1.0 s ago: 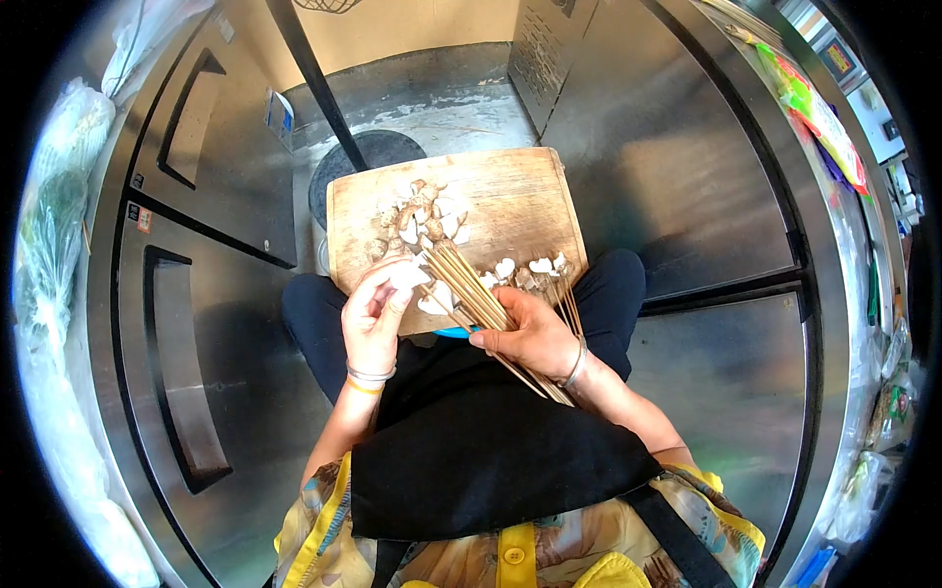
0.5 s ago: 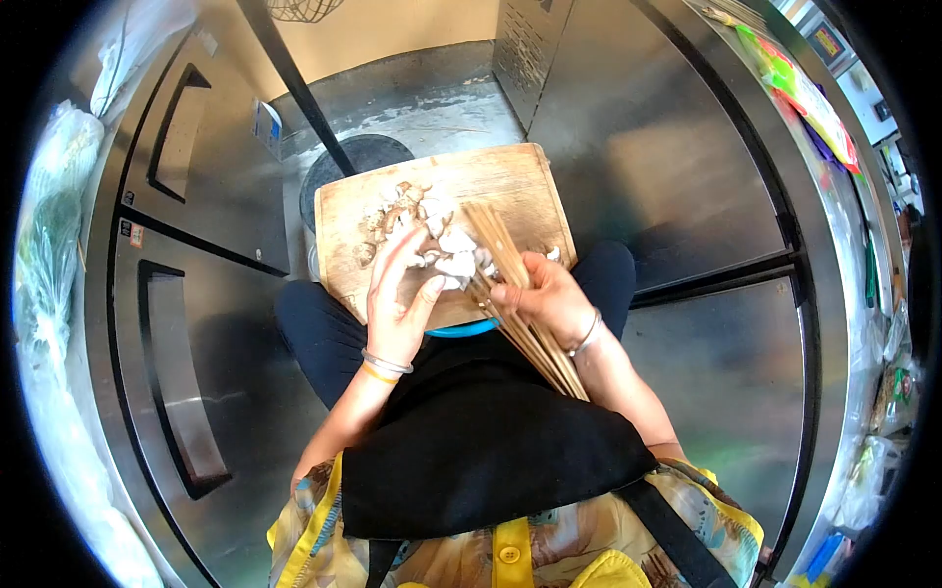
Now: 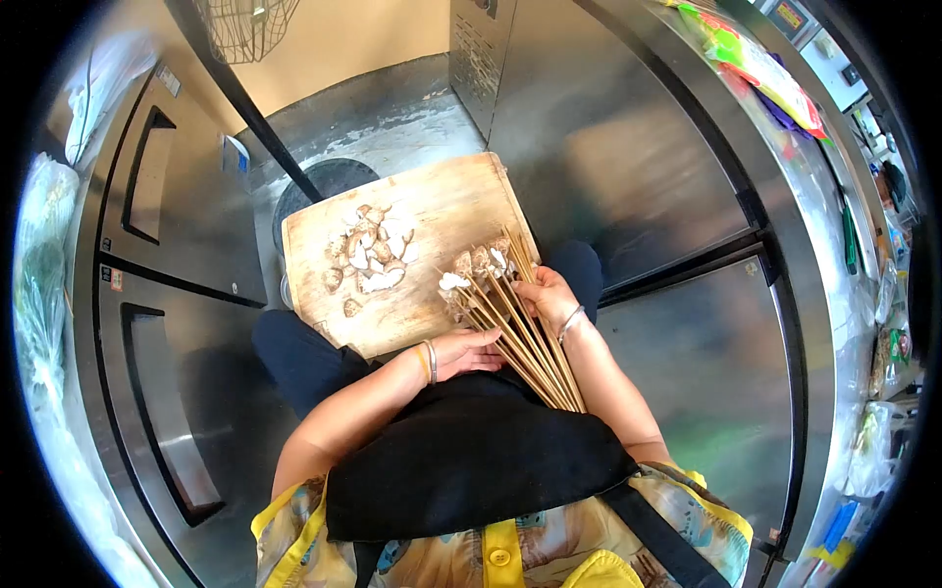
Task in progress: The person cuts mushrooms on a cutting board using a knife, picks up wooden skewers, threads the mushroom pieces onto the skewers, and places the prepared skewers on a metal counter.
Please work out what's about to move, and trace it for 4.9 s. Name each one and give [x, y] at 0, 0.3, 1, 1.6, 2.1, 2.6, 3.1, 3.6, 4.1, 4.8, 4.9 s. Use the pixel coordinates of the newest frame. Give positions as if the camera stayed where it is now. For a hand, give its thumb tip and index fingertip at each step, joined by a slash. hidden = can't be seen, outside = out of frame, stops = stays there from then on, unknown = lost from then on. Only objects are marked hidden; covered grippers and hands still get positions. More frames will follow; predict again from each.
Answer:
bundle of bare wooden skewers: [542, 316] [537, 312] [541, 278] [552, 242] [570, 247] [777, 211] [475, 320] [487, 300] [733, 116] [715, 59] [712, 62]
bunch of mushroom skewers: [511, 331] [508, 322] [502, 284] [492, 254] [497, 256] [481, 243] [447, 198] [489, 151] [703, 43] [736, 24] [736, 24]
left hand: [496, 333]/[507, 343] [508, 322]/[524, 324] [540, 308]/[551, 308] [524, 276]/[522, 258] [528, 276]/[532, 284] [520, 269]/[516, 287] [494, 232]/[484, 255] [534, 240]/[542, 230] [418, 309]/[424, 297] [397, 370]/[389, 367] [398, 372]/[390, 369]
right hand: [512, 282]/[517, 279] [505, 275]/[508, 272] [513, 218]/[516, 223] [540, 227]/[541, 222] [552, 240]/[545, 256] [804, 176]/[762, 177] [499, 381]/[504, 362] [491, 368]/[502, 339] [690, 85]/[695, 91] outside/[728, 5] outside/[719, 2]

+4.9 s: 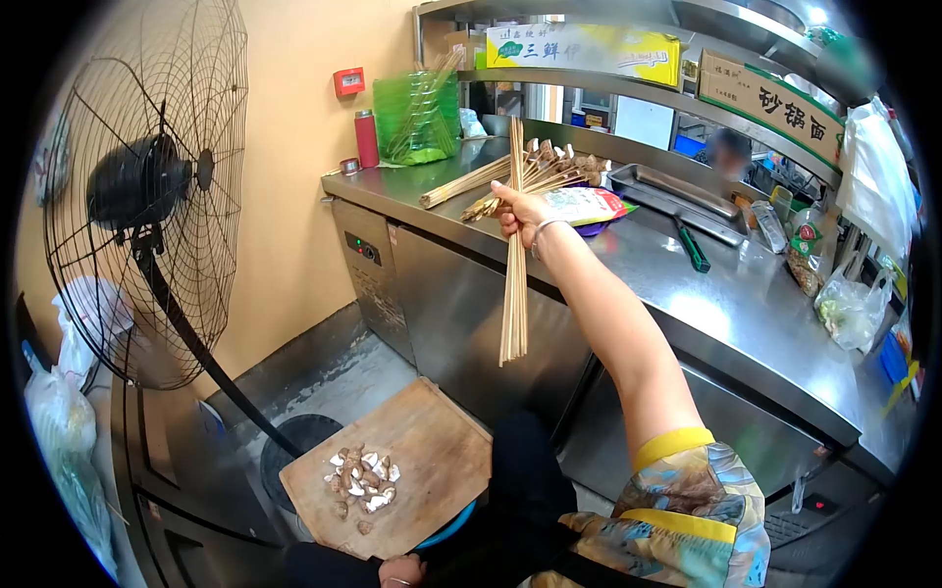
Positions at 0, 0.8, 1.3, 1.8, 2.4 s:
bundle of bare wooden skewers: [515, 245] [370, 531] [408, 518] [414, 551] [419, 540]
left hand: [424, 561]/[416, 561] [347, 511]/[365, 513] [268, 521]/[245, 513] [431, 561]/[427, 565] [433, 552]/[424, 543]
right hand: [491, 181]/[501, 197] [427, 538]/[427, 529] [487, 504]/[486, 501] [481, 524]/[474, 515] [440, 562]/[441, 559]

